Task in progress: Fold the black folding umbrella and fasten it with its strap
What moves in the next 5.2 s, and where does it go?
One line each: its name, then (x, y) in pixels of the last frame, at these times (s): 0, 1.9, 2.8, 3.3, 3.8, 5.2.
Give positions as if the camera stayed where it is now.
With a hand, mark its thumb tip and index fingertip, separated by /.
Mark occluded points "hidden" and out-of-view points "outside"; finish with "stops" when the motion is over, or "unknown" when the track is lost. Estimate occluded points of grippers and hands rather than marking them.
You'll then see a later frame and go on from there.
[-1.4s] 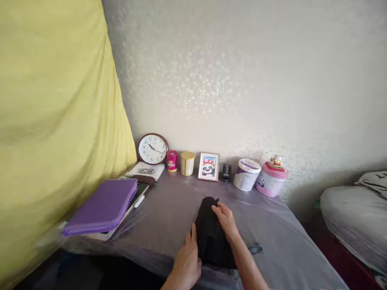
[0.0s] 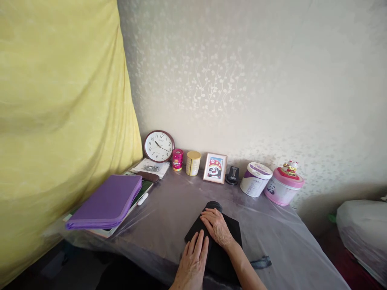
left hand: (199, 269)/(207, 238) (191, 275)/(200, 236) (203, 260)/(209, 243) (200, 260)/(204, 235) (200, 262)/(203, 235) (190, 274)/(199, 234)
right hand: (204, 219)/(199, 219) (212, 211)/(210, 210) (201, 219)/(196, 219) (200, 227)/(194, 225) (207, 207)/(203, 207) (221, 223)/(218, 221)

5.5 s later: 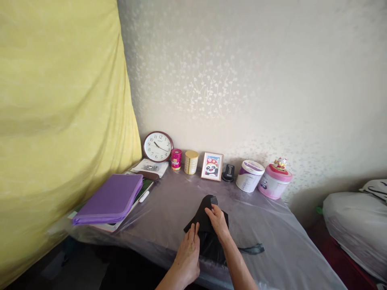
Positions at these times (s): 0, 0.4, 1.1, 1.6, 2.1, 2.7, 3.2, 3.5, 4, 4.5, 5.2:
left hand: (192, 263)/(198, 227) (193, 257)/(195, 229) (195, 251)/(202, 229) (193, 251)/(199, 228) (194, 250)/(198, 225) (195, 247)/(198, 224) (194, 247)/(198, 224) (195, 247)/(198, 224) (195, 247)/(198, 224) (194, 256)/(197, 224) (192, 255)/(194, 223)
right hand: (206, 208)/(204, 206) (200, 209)/(200, 206) (197, 217)/(192, 217) (201, 214)/(197, 211) (208, 196)/(204, 196) (230, 222)/(228, 223) (224, 224)/(222, 225) (221, 221)/(221, 225) (222, 215)/(222, 221) (217, 208)/(215, 211) (203, 204)/(205, 200)

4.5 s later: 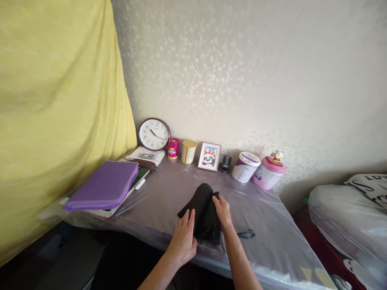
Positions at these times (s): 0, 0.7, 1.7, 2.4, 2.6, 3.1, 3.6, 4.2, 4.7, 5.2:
right hand: (213, 196)/(211, 199) (200, 192)/(201, 188) (200, 191)/(196, 189) (224, 202)/(220, 202) (221, 204)/(218, 203) (210, 204)/(212, 199) (201, 199)/(205, 192) (197, 199)/(194, 195) (199, 208)/(193, 205) (199, 189)/(195, 188)

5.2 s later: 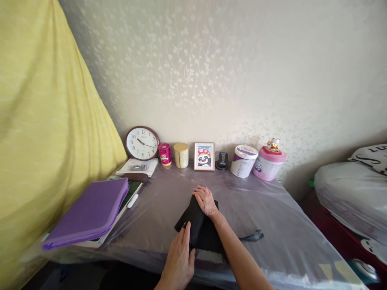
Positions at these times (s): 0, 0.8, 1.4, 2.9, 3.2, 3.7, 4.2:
right hand: (197, 195)/(192, 195) (218, 206)/(216, 206) (206, 210)/(207, 202) (195, 210)/(190, 203) (193, 215)/(188, 206) (188, 213)/(182, 209) (189, 199)/(184, 199)

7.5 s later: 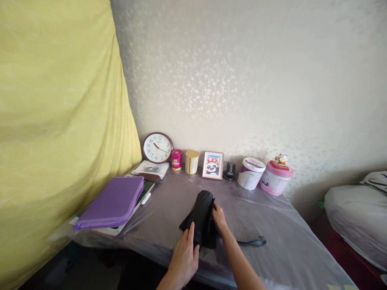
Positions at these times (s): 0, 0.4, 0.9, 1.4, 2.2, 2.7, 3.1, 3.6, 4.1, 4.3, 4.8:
black folding umbrella: (200, 219) (200, 219) (200, 219) (200, 220) (199, 220) (198, 222) (198, 222) (199, 224) (203, 225) (205, 226) (208, 219)
left hand: (196, 246)/(192, 223) (196, 246)/(193, 223) (196, 247)/(192, 225) (195, 249)/(194, 225) (193, 247)/(198, 228) (195, 257)/(192, 230) (195, 262)/(195, 259) (210, 269)/(206, 265) (205, 282)/(193, 257) (207, 278)/(197, 257) (220, 266)/(218, 268)
right hand: (210, 206)/(207, 207) (212, 207)/(207, 206) (208, 205)/(210, 201) (201, 202)/(210, 198) (198, 209)/(209, 199) (198, 208)/(209, 199) (198, 208)/(209, 200) (198, 210)/(209, 202) (202, 216)/(214, 209) (206, 215)/(214, 210) (213, 210)/(215, 200)

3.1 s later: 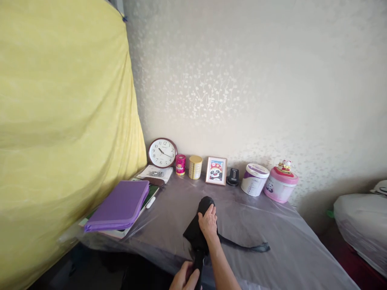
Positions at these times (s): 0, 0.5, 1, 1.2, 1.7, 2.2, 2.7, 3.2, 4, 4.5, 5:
black folding umbrella: (202, 228) (202, 229) (207, 230) (209, 232) (212, 224) (213, 224) (213, 228) (215, 232) (214, 233) (211, 234) (212, 237)
left hand: (199, 268)/(199, 265) (214, 277)/(210, 273) outside/(196, 264) (211, 286)/(201, 264) (224, 272)/(222, 275) (207, 269)/(200, 250) (217, 275)/(211, 255) (221, 276)/(218, 250) (216, 280)/(204, 244) unknown
right hand: (202, 214)/(212, 205) (202, 215)/(213, 208) (205, 221)/(217, 215) (210, 220)/(217, 216) (217, 215)/(219, 206) (215, 212)/(222, 206) (215, 216)/(215, 210) (220, 216)/(211, 217) (216, 218)/(213, 216) (210, 219)/(213, 216) (216, 220)/(209, 222)

